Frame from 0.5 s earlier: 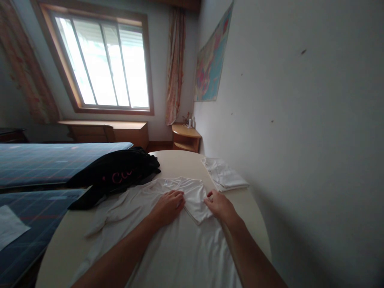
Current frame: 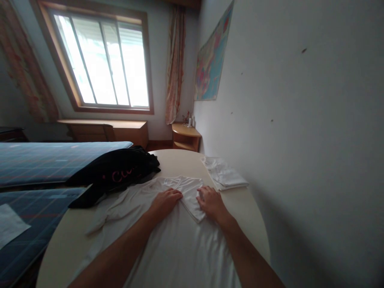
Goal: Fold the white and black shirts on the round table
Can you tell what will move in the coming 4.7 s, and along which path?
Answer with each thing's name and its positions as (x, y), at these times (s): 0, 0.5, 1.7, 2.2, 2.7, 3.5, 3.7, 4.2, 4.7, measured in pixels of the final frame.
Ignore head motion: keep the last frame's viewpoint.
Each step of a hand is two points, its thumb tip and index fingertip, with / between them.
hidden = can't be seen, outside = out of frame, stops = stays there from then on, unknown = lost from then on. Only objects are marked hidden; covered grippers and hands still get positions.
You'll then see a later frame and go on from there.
left hand: (179, 199)/(184, 199) (179, 197)/(181, 199) (181, 194)/(183, 194) (182, 197)/(184, 194) (182, 194)/(184, 192) (183, 195)/(185, 196) (183, 195)/(184, 197) (185, 204)/(189, 195) (186, 204)/(189, 195)
right hand: (199, 197)/(197, 191) (198, 197)/(197, 192) (195, 196)/(196, 190) (199, 227)/(197, 214) (199, 212)/(197, 213) (199, 225)/(197, 217) (201, 217)/(199, 215) (195, 205)/(194, 194) (206, 201)/(210, 207)

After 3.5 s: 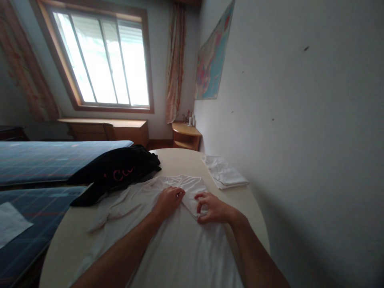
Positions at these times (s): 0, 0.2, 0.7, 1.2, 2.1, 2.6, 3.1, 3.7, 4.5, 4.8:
white T-shirt: (176, 237) (176, 237) (176, 237) (176, 236) (173, 236) (170, 236) (163, 236) (163, 235) (161, 237) (174, 233)
left hand: (183, 193)/(185, 195) (184, 194)/(185, 196) (186, 203)/(190, 193) (187, 202)/(190, 193) (181, 193)/(188, 187) (180, 190)/(186, 186) (177, 189)/(180, 184) (175, 189)/(180, 182) (178, 189)/(181, 181) (183, 185)/(187, 177)
right hand: (200, 223)/(197, 215) (202, 215)/(200, 213) (196, 204)/(195, 193) (206, 199)/(210, 206) (192, 219)/(191, 208) (200, 210)/(198, 210) (177, 239)/(172, 217) (175, 227)/(175, 204) (164, 225)/(178, 203) (179, 213)/(189, 195)

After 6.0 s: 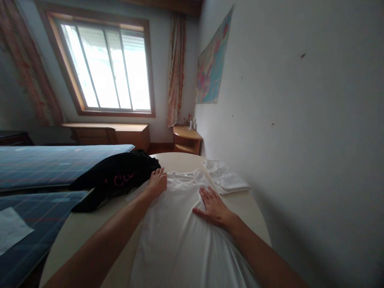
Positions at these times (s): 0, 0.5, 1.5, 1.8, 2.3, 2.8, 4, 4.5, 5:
left hand: (165, 181)/(167, 177) (174, 192)/(169, 182) (176, 195)/(172, 185) (175, 192)/(174, 184) (199, 198)/(203, 198) (195, 195)/(197, 196) (203, 225)/(205, 209) (181, 211)/(178, 198) (140, 192)/(138, 189)

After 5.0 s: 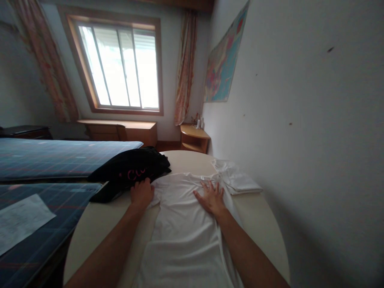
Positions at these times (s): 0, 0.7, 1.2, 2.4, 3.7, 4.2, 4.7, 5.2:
left hand: (151, 188)/(149, 185) (171, 183)/(170, 177) (166, 206)/(169, 194) (155, 204)/(159, 202) (169, 193)/(169, 184) (164, 199)/(163, 194) (166, 191)/(164, 189) (167, 189)/(167, 187)
right hand: (194, 191)/(202, 182) (185, 201)/(183, 193) (182, 204)/(178, 194) (177, 205)/(174, 203) (189, 193)/(183, 188) (183, 198)/(186, 187) (183, 192)/(188, 181) (180, 193)/(181, 186)

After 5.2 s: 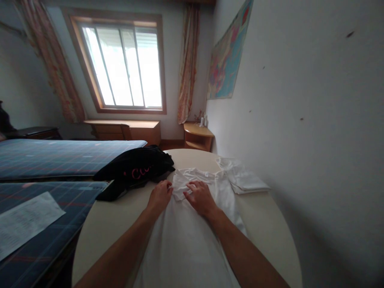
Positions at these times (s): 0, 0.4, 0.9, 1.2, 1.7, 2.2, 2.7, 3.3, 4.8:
white T-shirt: (192, 230) (193, 230) (193, 230) (194, 226) (194, 224) (195, 225) (196, 225) (202, 226) (207, 221)
left hand: (171, 188)/(171, 186) (171, 193)/(173, 188) (168, 196)/(174, 192) (170, 196)/(171, 195) (171, 195)/(174, 192) (177, 192)/(179, 188) (181, 199)/(185, 195) (196, 203)/(199, 203) (203, 224)/(207, 206)
right hand: (184, 192)/(185, 185) (185, 195)/(185, 186) (192, 189)/(199, 179) (195, 181)/(202, 174) (195, 179)/(199, 174) (177, 175)/(183, 176) (182, 185)/(181, 177) (194, 175)/(192, 169) (198, 166)/(196, 163)

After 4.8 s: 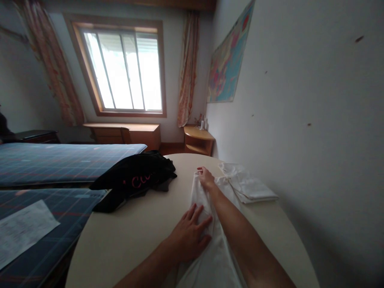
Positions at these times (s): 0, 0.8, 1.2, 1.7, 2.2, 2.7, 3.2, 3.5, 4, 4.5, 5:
white T-shirt: (212, 234) (211, 239) (207, 228) (205, 227) (204, 225) (202, 214) (204, 213) (208, 212) stops
left hand: (209, 239)/(212, 218) (201, 230)/(204, 209) (193, 216)/(192, 209) (191, 218)/(192, 206) (188, 216)/(187, 201) (178, 209)/(177, 202) (177, 219)/(175, 206) (193, 233)/(195, 205) (199, 253)/(204, 245) (190, 224)/(193, 222) (189, 206)/(196, 200)

